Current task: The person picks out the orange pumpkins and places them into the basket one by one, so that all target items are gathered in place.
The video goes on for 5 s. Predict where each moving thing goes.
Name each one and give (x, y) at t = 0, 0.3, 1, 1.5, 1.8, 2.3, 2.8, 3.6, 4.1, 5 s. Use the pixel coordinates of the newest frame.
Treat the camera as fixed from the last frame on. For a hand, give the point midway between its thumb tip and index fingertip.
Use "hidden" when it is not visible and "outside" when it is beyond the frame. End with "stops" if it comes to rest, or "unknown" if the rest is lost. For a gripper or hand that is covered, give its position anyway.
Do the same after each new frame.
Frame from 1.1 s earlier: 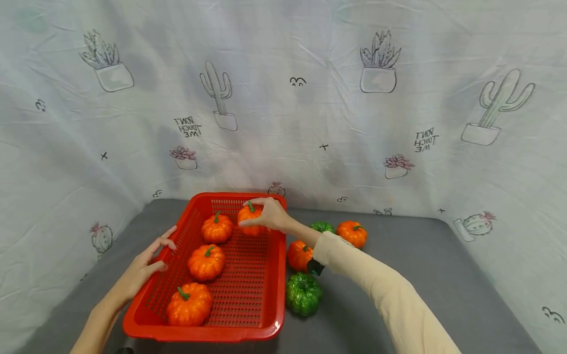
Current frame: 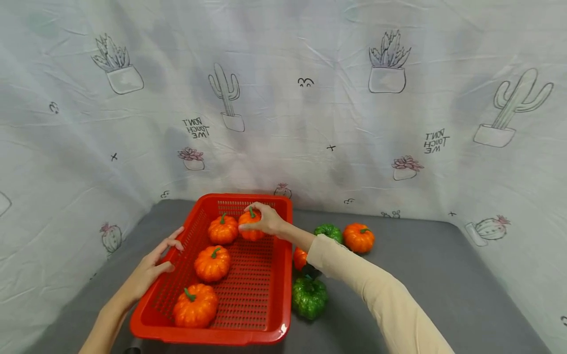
orange pumpkin: (252, 226) (252, 227) (256, 230) (260, 233) (259, 233) (261, 236) (258, 236) stops
right hand: (238, 221) (238, 221) (241, 225) (244, 229) (244, 229) (244, 233) (246, 233) (248, 231) (248, 230) (303, 203)

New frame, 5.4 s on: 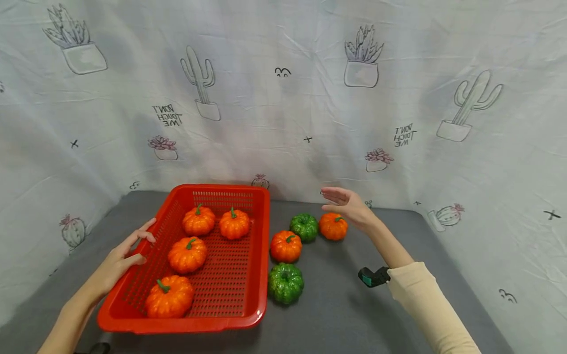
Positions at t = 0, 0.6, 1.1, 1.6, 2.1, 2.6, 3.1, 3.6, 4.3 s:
orange pumpkin: (333, 227) (333, 227) (333, 227) (333, 227) (333, 227) (338, 222) (345, 216) (344, 214) (325, 220)
right hand: (321, 200) (347, 214) (352, 216) (344, 219) (331, 223) (329, 217) (336, 209) (335, 206) (315, 211)

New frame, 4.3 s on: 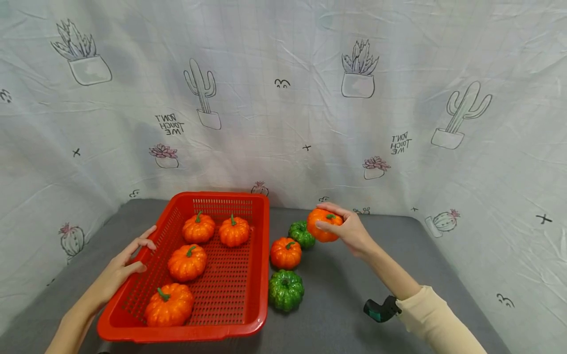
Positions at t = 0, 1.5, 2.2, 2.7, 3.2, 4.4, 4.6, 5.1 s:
orange pumpkin: (325, 224) (245, 232) (231, 245) (222, 249) (223, 255) (227, 269) stops
right hand: (314, 216) (233, 227) (218, 249) (207, 251) (211, 261) (216, 276) stops

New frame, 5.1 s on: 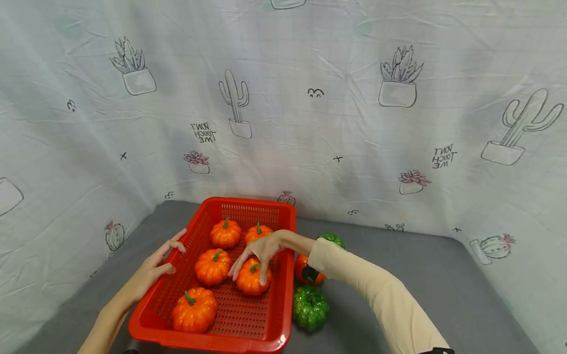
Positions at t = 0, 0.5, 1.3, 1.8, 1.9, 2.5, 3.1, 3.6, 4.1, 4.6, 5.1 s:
right hand: (244, 283) (248, 278) (252, 280) (252, 281) (252, 280) (252, 280) (253, 278) (252, 278) (251, 278) (249, 277) (248, 261)

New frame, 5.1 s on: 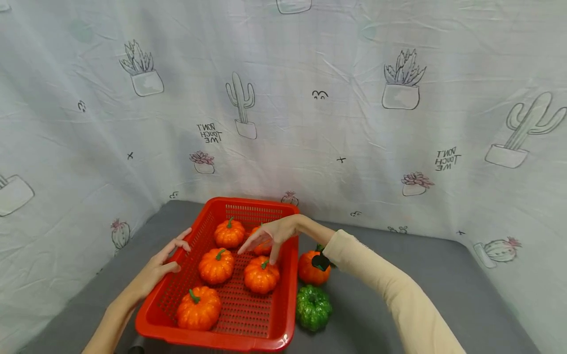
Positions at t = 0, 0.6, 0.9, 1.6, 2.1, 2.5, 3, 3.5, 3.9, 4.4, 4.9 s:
orange pumpkin: (313, 268) (313, 268) (313, 268) (313, 268) (313, 268) (313, 268) (313, 268) (313, 268) (315, 268) (313, 268) (326, 261)
right hand: (252, 261) (280, 234) (303, 237) (329, 268) (330, 269) (331, 268) (326, 263) (317, 261) (310, 260) (302, 265) (311, 259)

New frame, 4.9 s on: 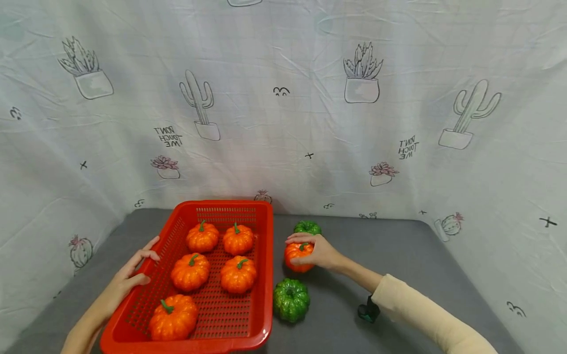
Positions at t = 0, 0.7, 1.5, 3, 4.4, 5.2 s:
orange pumpkin: (300, 255) (309, 250) (309, 256) (269, 270) (235, 277) (226, 292)
right hand: (287, 254) (296, 246) (294, 251) (252, 263) (219, 275) (212, 297)

